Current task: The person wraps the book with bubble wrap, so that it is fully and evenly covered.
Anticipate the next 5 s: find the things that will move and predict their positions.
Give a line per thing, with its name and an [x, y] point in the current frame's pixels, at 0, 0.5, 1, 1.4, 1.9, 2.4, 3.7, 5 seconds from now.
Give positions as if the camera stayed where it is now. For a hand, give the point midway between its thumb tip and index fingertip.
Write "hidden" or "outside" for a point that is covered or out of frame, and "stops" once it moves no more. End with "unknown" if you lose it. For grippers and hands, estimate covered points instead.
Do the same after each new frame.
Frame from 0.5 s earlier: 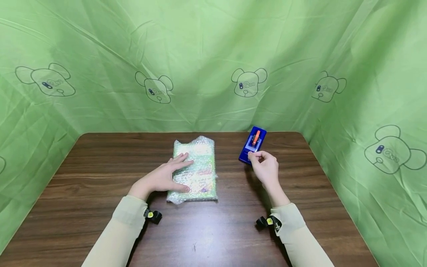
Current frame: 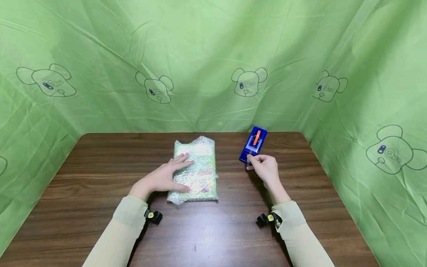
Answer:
strip of clear tape: [250, 154] [250, 155] [251, 154] [251, 154] [251, 155] [251, 156] [244, 159] [222, 160]
right hand: [248, 160] [250, 160] [250, 160] [250, 160] [250, 161] [251, 162] [243, 164] [222, 165]

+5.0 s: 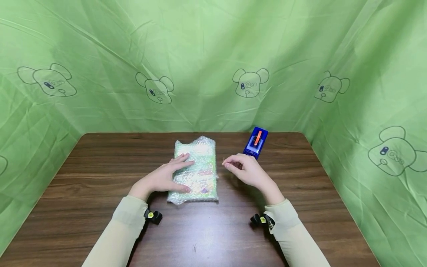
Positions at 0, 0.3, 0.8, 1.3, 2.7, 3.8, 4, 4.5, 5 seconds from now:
strip of clear tape: [223, 162] [217, 158] [211, 154] [202, 157] [198, 162] stops
right hand: [223, 166] [217, 162] [211, 157] [203, 159] [200, 162] [209, 159] [210, 159] [212, 158] [215, 166]

